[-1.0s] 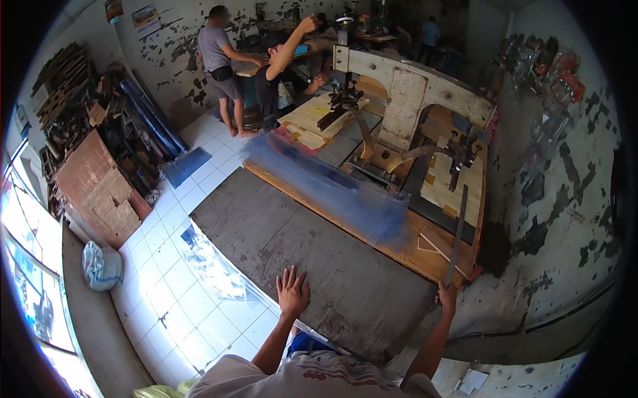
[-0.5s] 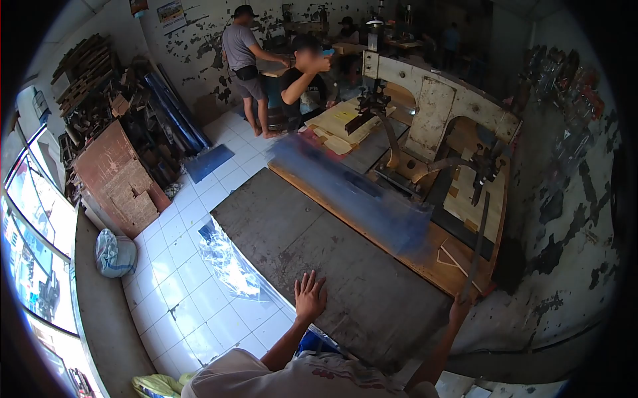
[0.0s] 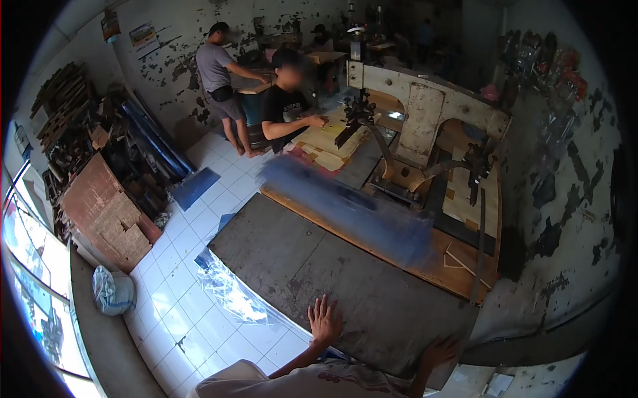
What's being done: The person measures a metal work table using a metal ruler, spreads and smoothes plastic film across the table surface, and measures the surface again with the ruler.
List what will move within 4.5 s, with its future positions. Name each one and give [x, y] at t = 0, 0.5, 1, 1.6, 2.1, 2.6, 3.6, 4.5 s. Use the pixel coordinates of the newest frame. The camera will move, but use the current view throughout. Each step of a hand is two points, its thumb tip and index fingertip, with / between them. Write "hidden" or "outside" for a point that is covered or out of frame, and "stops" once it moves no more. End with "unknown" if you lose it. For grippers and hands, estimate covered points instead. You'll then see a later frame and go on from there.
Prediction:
long metal ruler: hidden hidden hidden hidden [225, 55] [225, 55] [208, 124] [253, 251]
left hand: [339, 314]/[335, 300] [248, 254]/[240, 245] [243, 248]/[235, 239] [225, 247]/[212, 247] [225, 246]/[212, 247] [227, 247]/[215, 248] [227, 248]/[218, 247] [227, 211]/[243, 204]
right hand: [440, 338]/[455, 337] [395, 333]/[412, 330] [389, 325]/[408, 325] [386, 322]/[405, 318] [388, 323]/[404, 319] [391, 322]/[406, 321] [217, 153]/[218, 158] [383, 359]/[386, 361]

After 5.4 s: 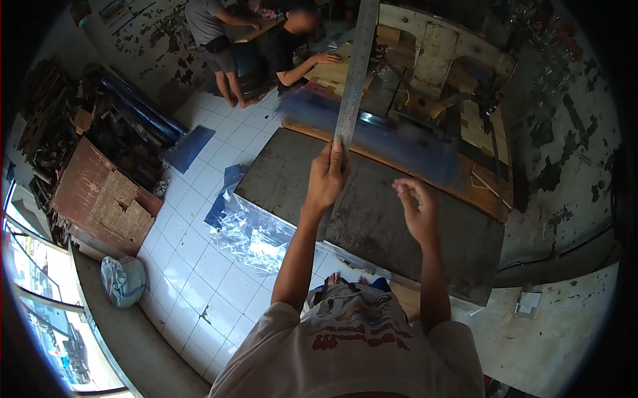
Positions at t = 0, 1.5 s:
long metal ruler: [345, 124] [348, 217]
left hand: [338, 141]/[348, 158] [317, 198]/[318, 188]
right hand: [399, 188]/[396, 184] [447, 241]/[454, 232]

